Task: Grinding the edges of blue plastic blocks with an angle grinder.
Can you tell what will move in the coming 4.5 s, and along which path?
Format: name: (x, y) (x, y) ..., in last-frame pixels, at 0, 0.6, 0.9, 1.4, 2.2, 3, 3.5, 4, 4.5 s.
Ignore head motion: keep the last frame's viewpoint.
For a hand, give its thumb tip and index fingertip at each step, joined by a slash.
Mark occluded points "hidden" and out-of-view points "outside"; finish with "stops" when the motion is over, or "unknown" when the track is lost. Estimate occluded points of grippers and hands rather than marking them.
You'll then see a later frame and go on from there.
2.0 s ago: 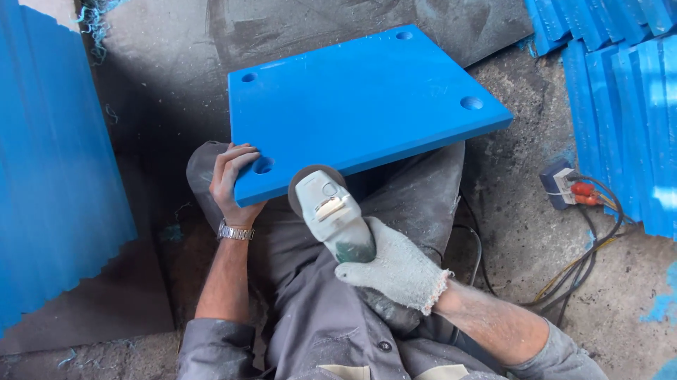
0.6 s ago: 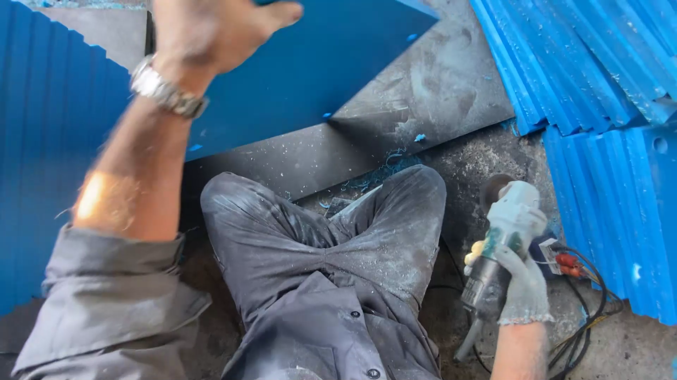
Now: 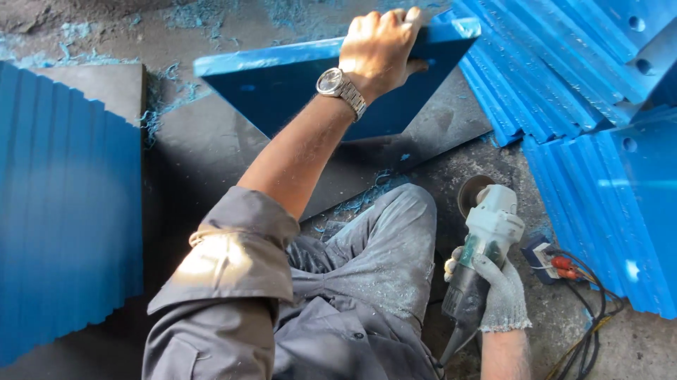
blue plastic block with corner holes: (328, 84) (334, 90) (337, 97) (306, 158) (323, 162) (324, 163) (318, 164) (318, 157) (311, 161)
angle grinder: (481, 251) (462, 249) (454, 244) (478, 224) (477, 216) (482, 220) (449, 210) (381, 219) (367, 224)
left hand: (419, 66)/(408, 13) (268, 71)/(218, 35) (273, 92)/(234, 64) (238, 187)/(191, 166) (244, 190)/(202, 174) (254, 192)/(207, 175) (262, 197)/(212, 180) (265, 203)/(217, 188) (263, 203)/(217, 187)
right hand: (477, 259)/(471, 240) (455, 263)/(451, 239) (448, 259)/(441, 232) (460, 248)/(457, 226) (452, 237)/(464, 211) (450, 238)/(464, 217) (415, 236)/(433, 211) (355, 257)/(368, 223) (344, 261)/(358, 224)

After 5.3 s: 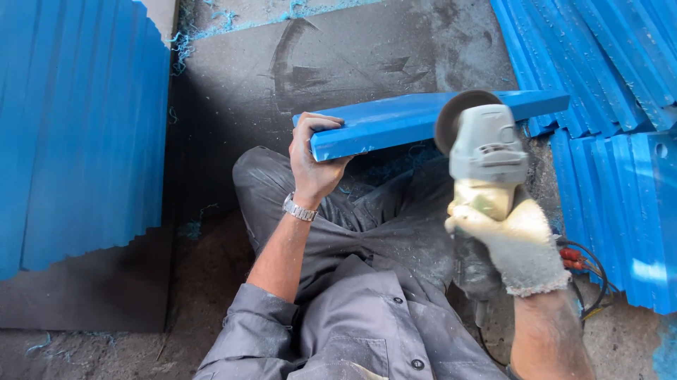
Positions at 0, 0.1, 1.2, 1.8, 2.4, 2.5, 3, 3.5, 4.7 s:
blue plastic block with corner holes: (423, 117) (424, 115) (417, 120) (434, 119) (435, 122) (436, 121) (437, 119) (442, 97) (434, 30)
angle grinder: (483, 185) (444, 188) (400, 200) (409, 221) (617, 208) (606, 216) (476, 217) (621, 196) (554, 217)
left hand: (359, 150)/(335, 128) (359, 150)/(336, 128) (352, 150)/(333, 132) (365, 159)/(344, 136) (362, 152)/(349, 141) (362, 159)/(348, 142) (359, 150)/(346, 138) (371, 114)/(351, 90) (512, 23)/outside
right hand: (458, 211)/(461, 191) (424, 221)/(435, 191) (386, 238)/(400, 194) (399, 260)/(409, 219) (616, 207)/(595, 206) (608, 219)/(583, 215) (462, 254)/(470, 214) (616, 202)/(601, 188) (554, 220)/(537, 209)

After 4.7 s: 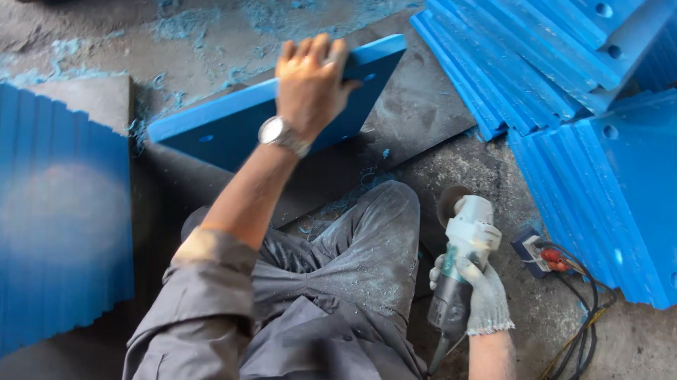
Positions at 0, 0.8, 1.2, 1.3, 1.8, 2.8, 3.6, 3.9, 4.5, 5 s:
blue plastic block with corner holes: (277, 111) (296, 120) (214, 148) (223, 150) (286, 147) (319, 161) (323, 173) (319, 176) stops
angle grinder: (463, 259) (442, 247) (450, 250) (451, 251) (461, 244) (466, 217) (487, 188) (470, 192) (438, 200) (440, 201)
left hand: (357, 85)/(341, 47) (224, 121)/(199, 108) (330, 81)/(306, 46) (346, 89)/(330, 55) (396, 98)/(395, 89) (242, 199)/(203, 185) (244, 206)/(205, 192) (244, 207)/(205, 193) (247, 210)/(208, 197) (247, 209)/(208, 198)
right hand: (459, 265)/(450, 249) (443, 255)/(429, 235) (448, 256)/(439, 236) (448, 256)/(441, 236) (459, 257)/(449, 229) (455, 232)/(454, 212) (471, 198)/(480, 179) (451, 209)/(464, 188) (418, 218)/(436, 192) (416, 217)/(426, 202)

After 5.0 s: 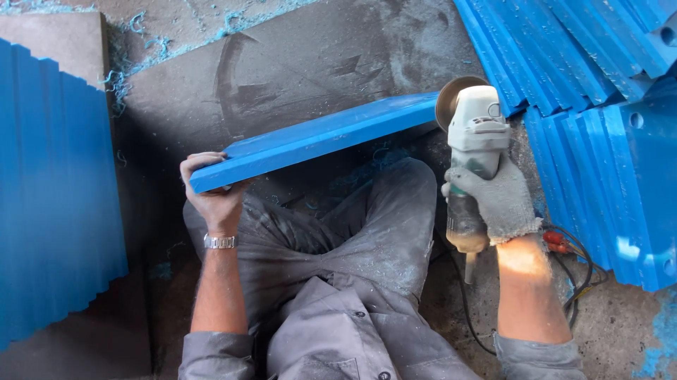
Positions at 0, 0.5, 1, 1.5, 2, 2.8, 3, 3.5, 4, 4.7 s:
blue plastic block with corner holes: (333, 134) (331, 136) (324, 134) (320, 140) (315, 145) (326, 140) (336, 140) (345, 144) (349, 150) (361, 103)
angle grinder: (473, 158) (352, 188) (296, 213) (301, 212) (309, 216) (300, 246) (394, 218) (470, 194) (504, 188) (522, 174)
left hand: (258, 173)/(215, 161) (261, 177)/(215, 163) (253, 176)/(210, 165) (252, 181)/(216, 169) (253, 184)/(217, 172) (256, 184)/(223, 174) (252, 185)/(231, 175) (253, 191)/(234, 178) (253, 187)/(238, 178) unknown
right hand: (448, 176)/(455, 161) (335, 219)/(349, 184) (283, 247)/(300, 204) (290, 241)/(306, 199) (296, 248)/(313, 210) (286, 278)/(302, 241) (381, 239)/(381, 215) (452, 209)/(454, 194) (491, 192)/(488, 181) (520, 179)/(510, 168)

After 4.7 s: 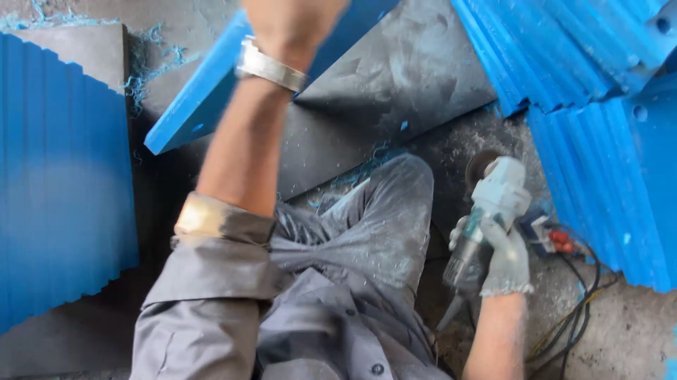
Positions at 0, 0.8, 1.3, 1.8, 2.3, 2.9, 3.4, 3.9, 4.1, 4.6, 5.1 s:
blue plastic block with corner holes: (321, 146) (330, 81) (336, 71) (301, 149) (305, 152) (306, 154) (309, 153) (301, 153) (296, 154) (302, 149) (293, 160)
angle grinder: (488, 220) (471, 243) (464, 236) (474, 216) (470, 195) (450, 200) (355, 221) (334, 229) (298, 240) (392, 203) (313, 241)
right hand: (484, 226)/(478, 211) (467, 243)/(464, 225) (459, 242)/(454, 219) (454, 235)/(460, 207) (446, 210)/(458, 183) (425, 223)/(433, 204) (346, 255)/(366, 212) (318, 264)/(333, 220) (288, 278)/(303, 234) (369, 234)/(376, 209) (291, 279)/(304, 237)

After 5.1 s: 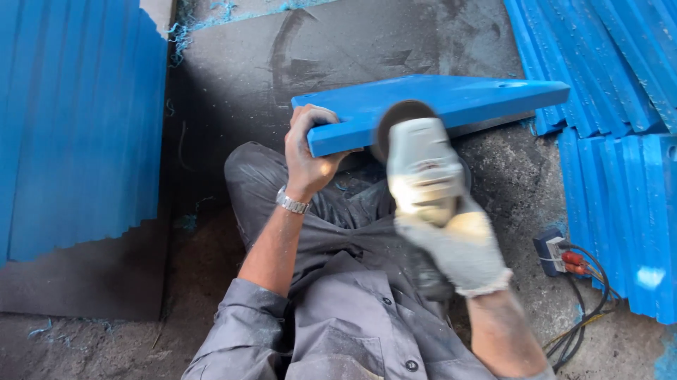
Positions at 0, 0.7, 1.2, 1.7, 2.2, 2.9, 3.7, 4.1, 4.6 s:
blue plastic block with corner holes: (423, 108) (417, 107) (436, 104) (443, 104) (444, 106) (443, 36) (380, 20) (404, 17) (456, 46)
angle grinder: (425, 192) (462, 198) (392, 226) (608, 189) (477, 209) (622, 197) (532, 187) (531, 183) (546, 179)
left hand: (359, 147)/(335, 127) (366, 153)/(340, 133) (371, 157)/(353, 137) (362, 153)/(357, 138) (369, 154)/(358, 140) (360, 63)/(335, 23) (283, 33)/(276, 42) (315, 26)/(310, 12) (331, 67)/(317, 38)
right hand: (397, 224)/(411, 188) (432, 223)/(442, 197) (378, 260)/(396, 219) (594, 197)/(581, 178) (474, 245)/(477, 207) (601, 205)/(593, 186) (506, 211)/(541, 193) (505, 211)/(533, 190) (524, 172)/(520, 166)

